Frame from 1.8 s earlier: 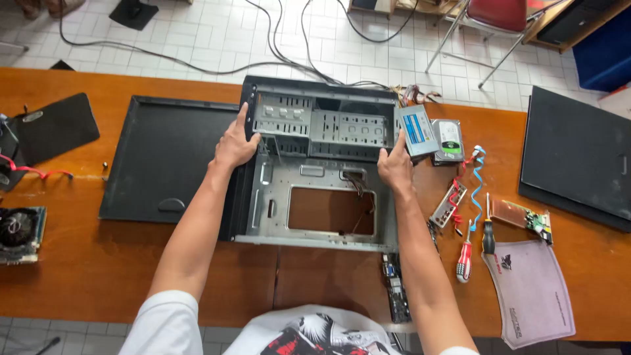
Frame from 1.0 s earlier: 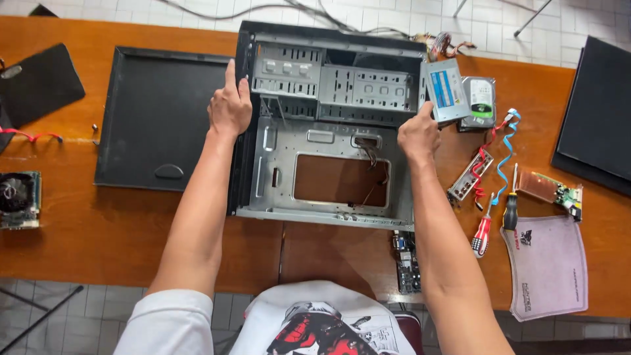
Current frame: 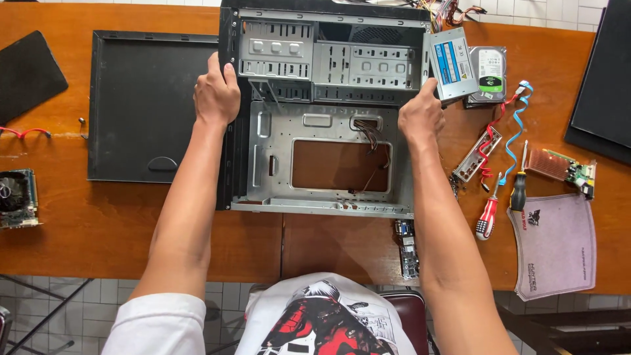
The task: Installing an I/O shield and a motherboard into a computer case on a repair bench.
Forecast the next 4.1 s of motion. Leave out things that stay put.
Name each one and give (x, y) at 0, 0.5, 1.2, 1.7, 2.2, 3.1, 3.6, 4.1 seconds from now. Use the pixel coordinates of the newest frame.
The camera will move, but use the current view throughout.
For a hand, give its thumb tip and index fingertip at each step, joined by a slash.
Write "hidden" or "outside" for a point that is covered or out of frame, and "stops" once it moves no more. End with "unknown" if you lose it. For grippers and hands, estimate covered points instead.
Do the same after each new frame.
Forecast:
silver metal I/O shield: (477, 155) (477, 155) (484, 148) (481, 161) (398, 136) (324, 158) (323, 155) (309, 164)
left hand: (227, 66)/(215, 53) (227, 67)/(221, 55) (227, 66)/(218, 54) (226, 67)/(220, 57) (250, 102)/(246, 86) (292, 161)/(293, 155) (294, 163)/(295, 152) (281, 152)/(279, 146)
right hand: (427, 104)/(428, 89) (451, 93)/(427, 104) (465, 161)/(481, 166) (489, 165)/(480, 173) (398, 168)/(424, 139) (349, 170)/(366, 145) (348, 171)/(366, 146) (337, 183)/(350, 163)

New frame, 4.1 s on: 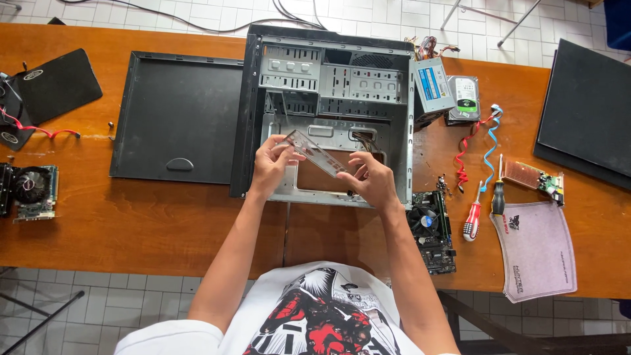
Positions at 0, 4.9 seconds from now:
silver metal I/O shield: (317, 155) (302, 157)
right hand: (340, 175)/(351, 157) (365, 178)/(361, 166)

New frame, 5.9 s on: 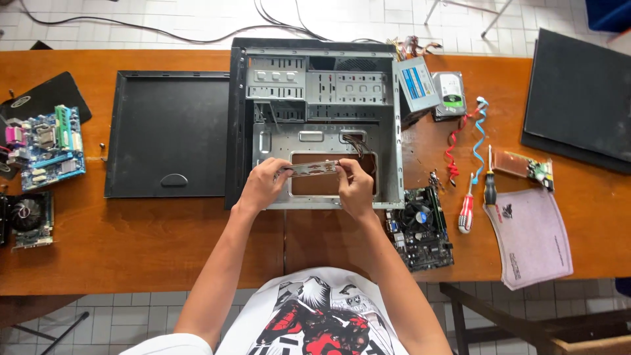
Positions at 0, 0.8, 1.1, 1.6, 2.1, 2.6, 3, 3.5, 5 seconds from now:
silver metal I/O shield: (314, 169) (314, 168) (313, 173) (309, 178) (310, 178) (311, 183) (311, 189) (309, 201) (310, 203)
left hand: (292, 173)/(293, 168) (284, 171)/(289, 165) (282, 172)/(287, 168) (282, 181)/(285, 178) (282, 179)/(286, 176) (287, 185)/(290, 183) (291, 189)/(294, 189) (292, 204)/(292, 204) (293, 203)/(293, 206)
right hand: (339, 168)/(339, 166) (345, 163)/(343, 163) (344, 164)/(340, 166) (337, 169)/(336, 172) (336, 170)/(335, 174) (329, 180)/(331, 183) (329, 184)/(326, 184) (330, 200)/(323, 198) (331, 198)/(328, 201)

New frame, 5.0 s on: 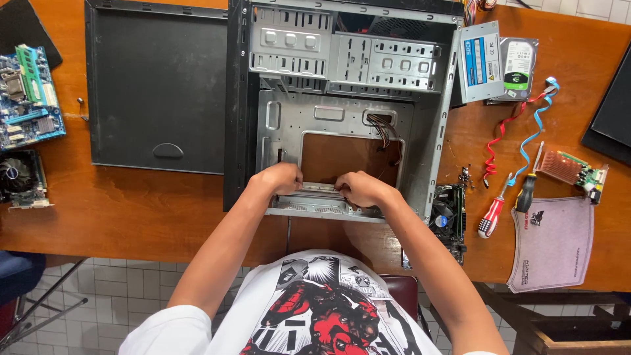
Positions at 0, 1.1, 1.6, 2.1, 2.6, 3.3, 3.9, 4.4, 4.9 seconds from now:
left hand: (301, 187)/(300, 188) (302, 188)/(301, 189) (300, 188)/(300, 189) (300, 191)/(300, 191) (299, 195)/(295, 194) (297, 199)/(291, 193) (295, 197)/(290, 193) (297, 201)/(287, 186) (296, 199)/(284, 187)
right hand: (343, 190)/(339, 191) (341, 196)/(336, 193) (341, 199)/(337, 195) (341, 196)/(338, 196) (338, 196)/(334, 195) (333, 242)/(333, 202) (341, 238)/(333, 203) (338, 242)/(330, 206) (335, 243)/(326, 203)

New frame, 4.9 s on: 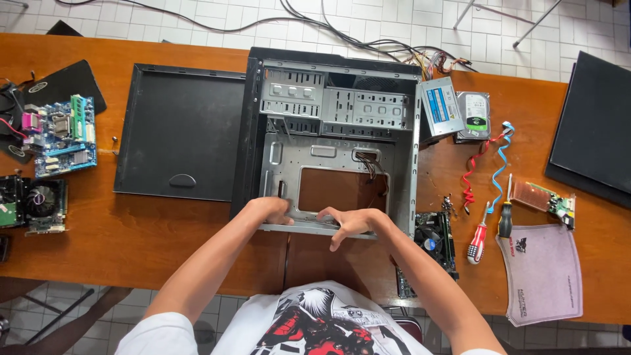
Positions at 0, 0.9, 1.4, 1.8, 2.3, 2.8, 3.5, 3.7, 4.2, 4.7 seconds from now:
left hand: (294, 223)/(283, 214) (291, 222)/(274, 219) (292, 220)/(274, 216) (293, 220)/(277, 217) (270, 244)/(271, 248) (284, 226)/(281, 216) stops
right hand: (328, 250)/(320, 220) (329, 252)/(319, 221) (330, 251)/(318, 220) (327, 249)/(318, 222) (292, 218)/(306, 219) (288, 223)/(288, 219) stops

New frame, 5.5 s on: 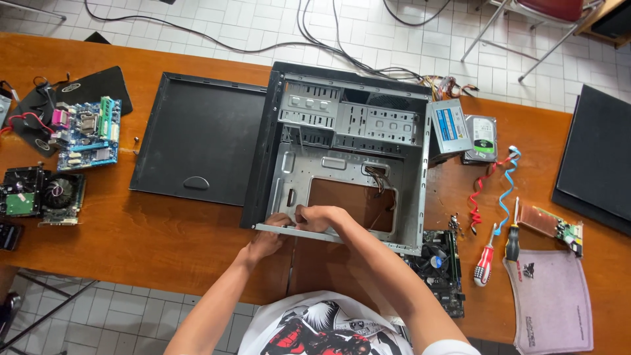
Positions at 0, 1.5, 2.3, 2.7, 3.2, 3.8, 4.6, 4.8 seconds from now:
right hand: (297, 228)/(299, 221) (297, 227)/(304, 229) (297, 228)/(297, 225) (310, 229)/(308, 228) (307, 219)/(321, 233) (324, 250)/(317, 229) stops

